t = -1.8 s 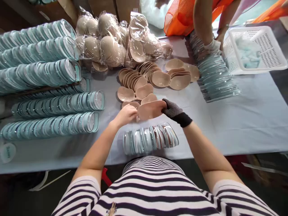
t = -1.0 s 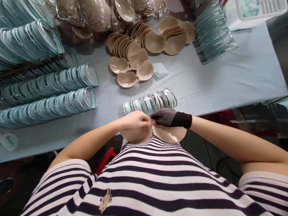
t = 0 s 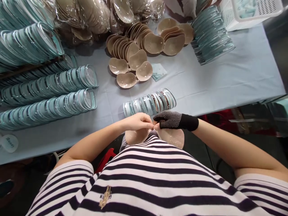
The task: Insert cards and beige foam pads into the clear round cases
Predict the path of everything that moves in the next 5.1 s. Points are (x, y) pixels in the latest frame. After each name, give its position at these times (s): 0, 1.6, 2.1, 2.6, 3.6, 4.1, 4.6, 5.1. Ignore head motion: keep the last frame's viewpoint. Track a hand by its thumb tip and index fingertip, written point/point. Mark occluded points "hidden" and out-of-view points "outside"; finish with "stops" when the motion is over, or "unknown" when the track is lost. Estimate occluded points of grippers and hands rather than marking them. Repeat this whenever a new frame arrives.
beige foam pad pair: (154, 136) (145, 113) (147, 104) (138, 111) (124, 108) (126, 102) (139, 100) (165, 116)
pale blue printed card packet: (158, 72) (158, 72) (157, 73) (156, 75) (125, 105) (125, 101) (138, 103) hidden
left hand: (155, 127)/(151, 130) (145, 113)/(148, 109) (141, 98)/(144, 100) (129, 105)/(135, 103) (108, 101)/(126, 99) (125, 97)/(127, 96) (140, 102)/(140, 100) (145, 111)/(150, 108)

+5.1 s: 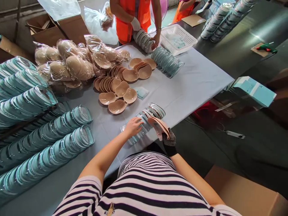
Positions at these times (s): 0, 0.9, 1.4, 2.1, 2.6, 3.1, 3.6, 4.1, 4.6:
beige foam pad pair: (160, 126) (153, 131) (147, 128) (148, 121) hidden hidden hidden hidden hidden
beige foam pad pair: (124, 101) (124, 101) (124, 101) (124, 101) (124, 101) (125, 102) (123, 104) (132, 126) (144, 149)
left hand: (142, 127)/(145, 124) (145, 127)/(143, 126) (144, 130)/(146, 123) (146, 131)/(146, 125) (147, 126)/(147, 121) (140, 115)/(140, 111) (127, 104)/(125, 104) (133, 117)/(133, 123) (137, 142)/(138, 145)
right hand: (164, 130)/(162, 126) (156, 136)/(156, 128) (148, 130)/(151, 126) unknown

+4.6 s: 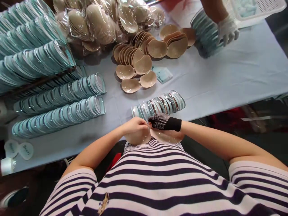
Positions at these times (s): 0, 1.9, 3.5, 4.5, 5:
beige foam pad pair: (152, 135) (139, 131) (139, 107) (144, 121) (165, 125)
pale blue printed card packet: (163, 74) (163, 74) (136, 105) (142, 119) hidden
right hand: (150, 124)/(150, 126) (143, 117)/(139, 111) (143, 107)/(140, 110) unknown

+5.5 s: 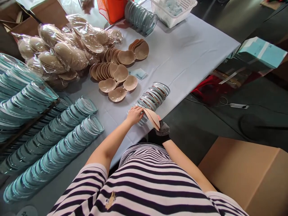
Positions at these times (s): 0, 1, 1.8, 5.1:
beige foam pad pair: (152, 118) (145, 112) (146, 113) hidden
beige foam pad pair: (124, 89) (124, 89) (124, 89) (139, 133)
left hand: (143, 114)/(144, 111) (144, 116)/(144, 111) (146, 114)/(143, 113) (142, 120)/(141, 127)
right hand: (156, 125)/(157, 116) (148, 114)/(150, 112) (148, 118)/(147, 117) (142, 118)/(143, 121)

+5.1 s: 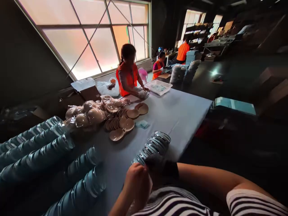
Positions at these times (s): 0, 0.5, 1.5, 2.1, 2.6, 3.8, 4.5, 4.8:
beige foam pad pair: (144, 186) (149, 180) (152, 195) (154, 195) (152, 197) (141, 155) (134, 166) (133, 172)
pale blue printed card packet: (144, 124) (144, 124) (144, 124) (144, 124) (144, 124) (143, 125) (135, 164) (136, 174)
left hand: (146, 167)/(146, 177) (142, 164)/(145, 168) (148, 176)/(147, 187) (151, 180)/(150, 189) unknown
right hand: (147, 166)/(148, 169) (145, 159)/(146, 162) (148, 180)/(150, 181) (152, 178)/(153, 179) (146, 178)/(142, 170) (145, 125)/(147, 124) (138, 156)/(136, 153) (137, 171)/(139, 170)

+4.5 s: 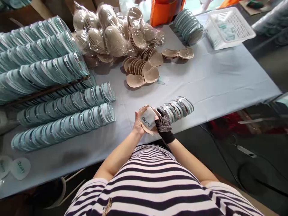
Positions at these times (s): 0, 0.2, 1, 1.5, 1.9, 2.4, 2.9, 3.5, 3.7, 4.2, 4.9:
beige foam pad pair: (148, 120) (145, 125) (154, 130) (148, 122) (159, 115) (168, 127) (162, 136) (159, 132) (156, 134) (153, 129) (156, 126)
pale blue printed card packet: (148, 118) (145, 127) (155, 134) (151, 128) (159, 127) hidden hidden hidden hidden hidden hidden
left hand: (136, 110)/(148, 110) (141, 119)/(144, 115) (155, 127)/(152, 120) (148, 119)/(142, 113) (158, 117)/(155, 115) (153, 124)/(152, 125) (155, 129)/(155, 127) (154, 127)/(155, 125) (152, 126)/(154, 124) (152, 128)/(156, 117) (153, 129)/(155, 117)
right hand: (156, 116)/(154, 111) (151, 127)/(151, 125) (160, 125)/(159, 127) (160, 133)/(164, 120) unknown

